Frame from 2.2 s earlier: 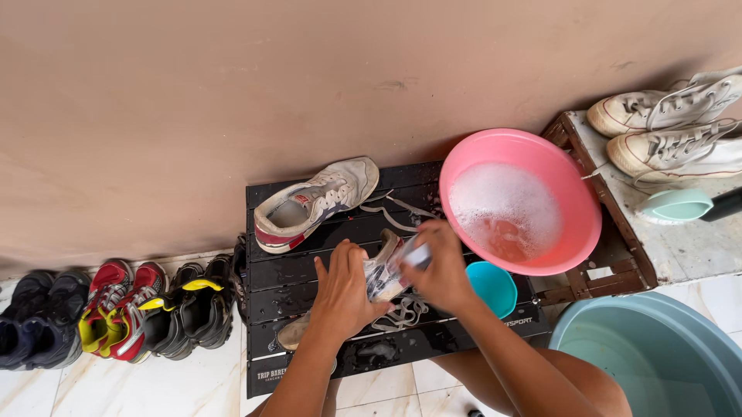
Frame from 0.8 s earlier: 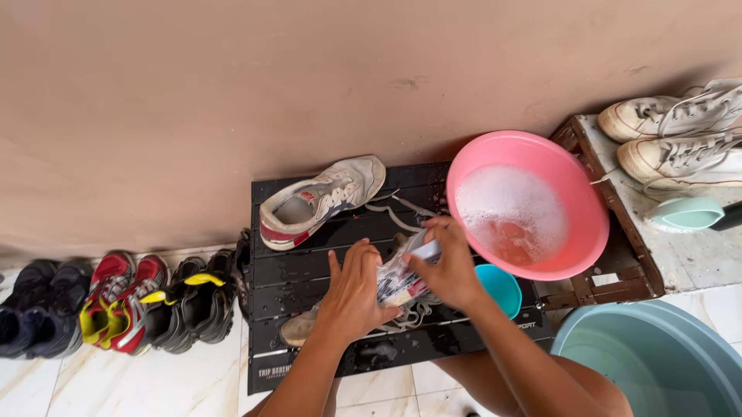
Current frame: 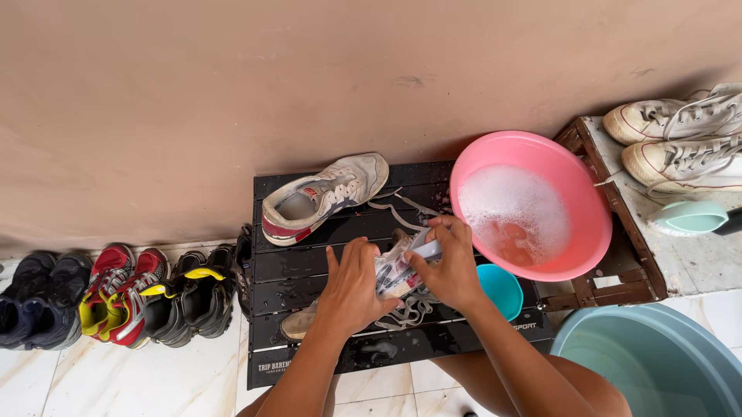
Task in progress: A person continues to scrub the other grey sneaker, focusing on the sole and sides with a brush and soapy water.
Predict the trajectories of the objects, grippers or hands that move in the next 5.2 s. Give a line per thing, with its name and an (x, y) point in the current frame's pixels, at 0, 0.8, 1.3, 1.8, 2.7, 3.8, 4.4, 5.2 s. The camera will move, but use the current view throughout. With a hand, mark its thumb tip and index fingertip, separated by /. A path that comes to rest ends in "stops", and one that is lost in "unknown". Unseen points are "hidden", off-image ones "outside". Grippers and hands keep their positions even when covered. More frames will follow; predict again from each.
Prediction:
small pale scrub brush: (424, 247) (427, 252) (413, 257) (407, 260) (411, 253) (415, 267) (427, 258) (413, 254)
left hand: (391, 304)/(379, 259) (389, 301)/(389, 246) (395, 307)/(387, 237) (394, 305)/(381, 230) (402, 311)/(385, 233) (402, 312)/(379, 239) (377, 313)/(380, 264) (385, 319)/(382, 273)
right hand: (412, 256)/(428, 249) (416, 259)/(434, 250) (403, 266)/(417, 252) (391, 271)/(409, 261) (399, 264)/(411, 252) (405, 278)/(412, 268) (415, 264)/(429, 251) (401, 267)/(411, 233)

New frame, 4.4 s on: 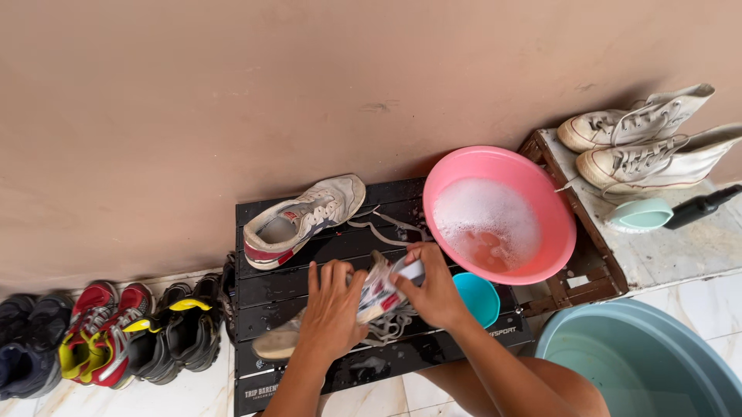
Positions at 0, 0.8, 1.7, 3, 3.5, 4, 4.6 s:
small pale scrub brush: (407, 271) (392, 268) (396, 265) (402, 266) (387, 286) (387, 294) (376, 299)
left hand: (363, 329)/(362, 281) (371, 334)/(364, 289) (374, 336)/(360, 285) (375, 321)/(361, 273) (367, 314)/(361, 270) (370, 313)/(361, 270) (366, 317)/(359, 271)
right hand: (395, 278)/(408, 264) (381, 281)/(389, 247) (382, 271)/(397, 255) (391, 269)/(406, 257) (377, 298)/(392, 278) (375, 307)/(392, 289) (358, 320)/(380, 300)

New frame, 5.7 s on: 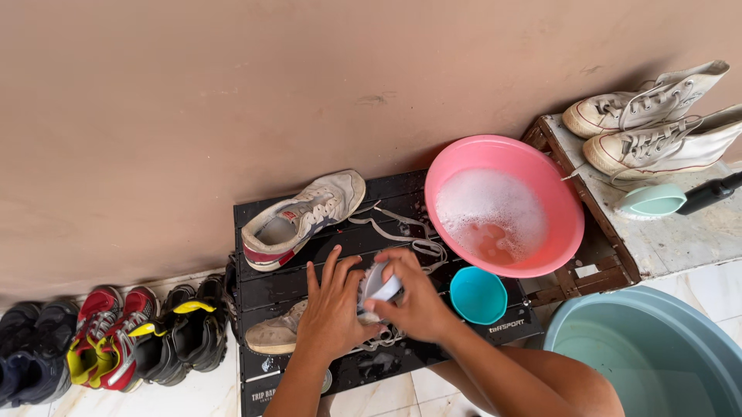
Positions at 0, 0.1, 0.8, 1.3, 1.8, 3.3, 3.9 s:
small pale scrub brush: (381, 287) (400, 259) (380, 292) (385, 274) (396, 259) (396, 260) (402, 257)
right hand: (367, 304)/(386, 286) (386, 267)/(406, 253) (367, 309)/(387, 293) (374, 290)/(388, 266) (381, 266)/(396, 254) (387, 262)/(397, 253) (390, 258)/(402, 250)

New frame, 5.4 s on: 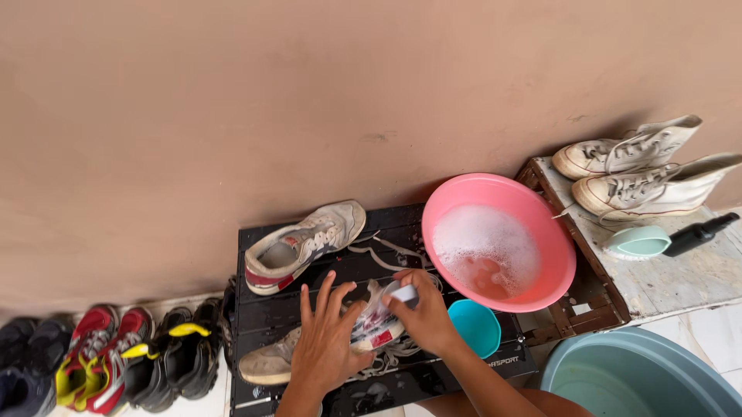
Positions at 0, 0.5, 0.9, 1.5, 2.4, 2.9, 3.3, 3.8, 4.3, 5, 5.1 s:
grey sneaker with red heel: (322, 342) (322, 339) (323, 341) (332, 323) (327, 328) stops
small pale scrub brush: (401, 294) (409, 290) (435, 267) (457, 256) (401, 303) (400, 291) (389, 304) (395, 301) (389, 305) (389, 321) (405, 287)
left hand: (370, 356)/(362, 314) (374, 344)/(350, 295) (369, 360)/(363, 314) (391, 326)/(367, 289) (375, 342)/(373, 293) (377, 341)/(373, 291) (376, 341)/(372, 292) (378, 341)/(374, 293) (378, 340)/(373, 295) (376, 347)/(373, 294) (378, 341)/(374, 293)
right hand: (386, 297)/(401, 294) (394, 293)/(411, 285) (423, 276)/(439, 260) (445, 257)/(457, 249) (389, 313)/(406, 301) (390, 296)/(407, 288) (380, 315)/(393, 303) (386, 311)/(397, 298) (384, 319)/(394, 301) (375, 342)/(394, 324) (392, 296)/(409, 284)

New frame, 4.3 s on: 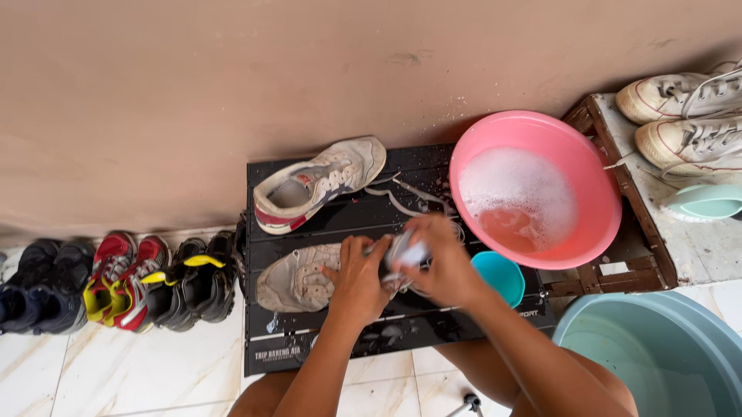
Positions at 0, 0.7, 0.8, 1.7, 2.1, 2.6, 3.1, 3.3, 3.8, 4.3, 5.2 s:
small pale scrub brush: (407, 253) (406, 270) (425, 234) (409, 248) (418, 243) (408, 261) (402, 267) (402, 258) (438, 233) (415, 249) (527, 212)
left hand: (392, 286)/(389, 240) (389, 292)/(389, 240) (392, 287)/(389, 238) (394, 283)/(386, 236) (402, 280)/(390, 238) (387, 275)/(390, 240) (389, 278)/(389, 241) (393, 270)/(389, 240) (378, 302)/(375, 235) (378, 289)/(372, 236) (451, 297)/(425, 261)
right hand: (400, 267)/(412, 249) (390, 290)/(411, 273) (409, 243)/(429, 231) (397, 255)/(415, 247) (408, 252)/(424, 244) (394, 277)/(415, 264) (387, 282)/(404, 268) (391, 267)/(405, 256) (423, 239)/(444, 233) (400, 259)/(417, 248) (509, 208)/(527, 201)

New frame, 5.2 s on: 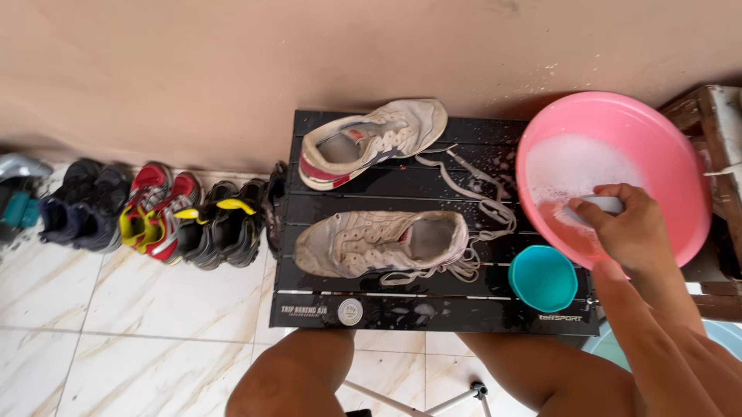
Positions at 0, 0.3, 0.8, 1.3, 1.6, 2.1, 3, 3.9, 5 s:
grey sneaker with red heel: (380, 243) (380, 243) (383, 240) (378, 242) (375, 231) (377, 227) (398, 253) (402, 253) (412, 251)
small pale scrub brush: (591, 210) (573, 211) (565, 193) (460, 233) (462, 221) (455, 230) (450, 221) (437, 240) (444, 233)
left hand: (512, 287)/(491, 244) (535, 246)/(660, 237) (410, 268)/(415, 236) (414, 249)/(420, 243) (417, 220)/(420, 214) (418, 220)/(420, 207) (400, 238)/(411, 215) (685, 416)/(692, 380) (411, 281)/(418, 228)
right hand: (573, 202)/(593, 198) (556, 207)/(578, 201) (548, 194)/(573, 183) (448, 241)/(466, 235) (446, 222)/(471, 220) (437, 238)/(461, 231) (434, 228)/(455, 225) (422, 250)/(444, 243) (433, 243)/(449, 235)

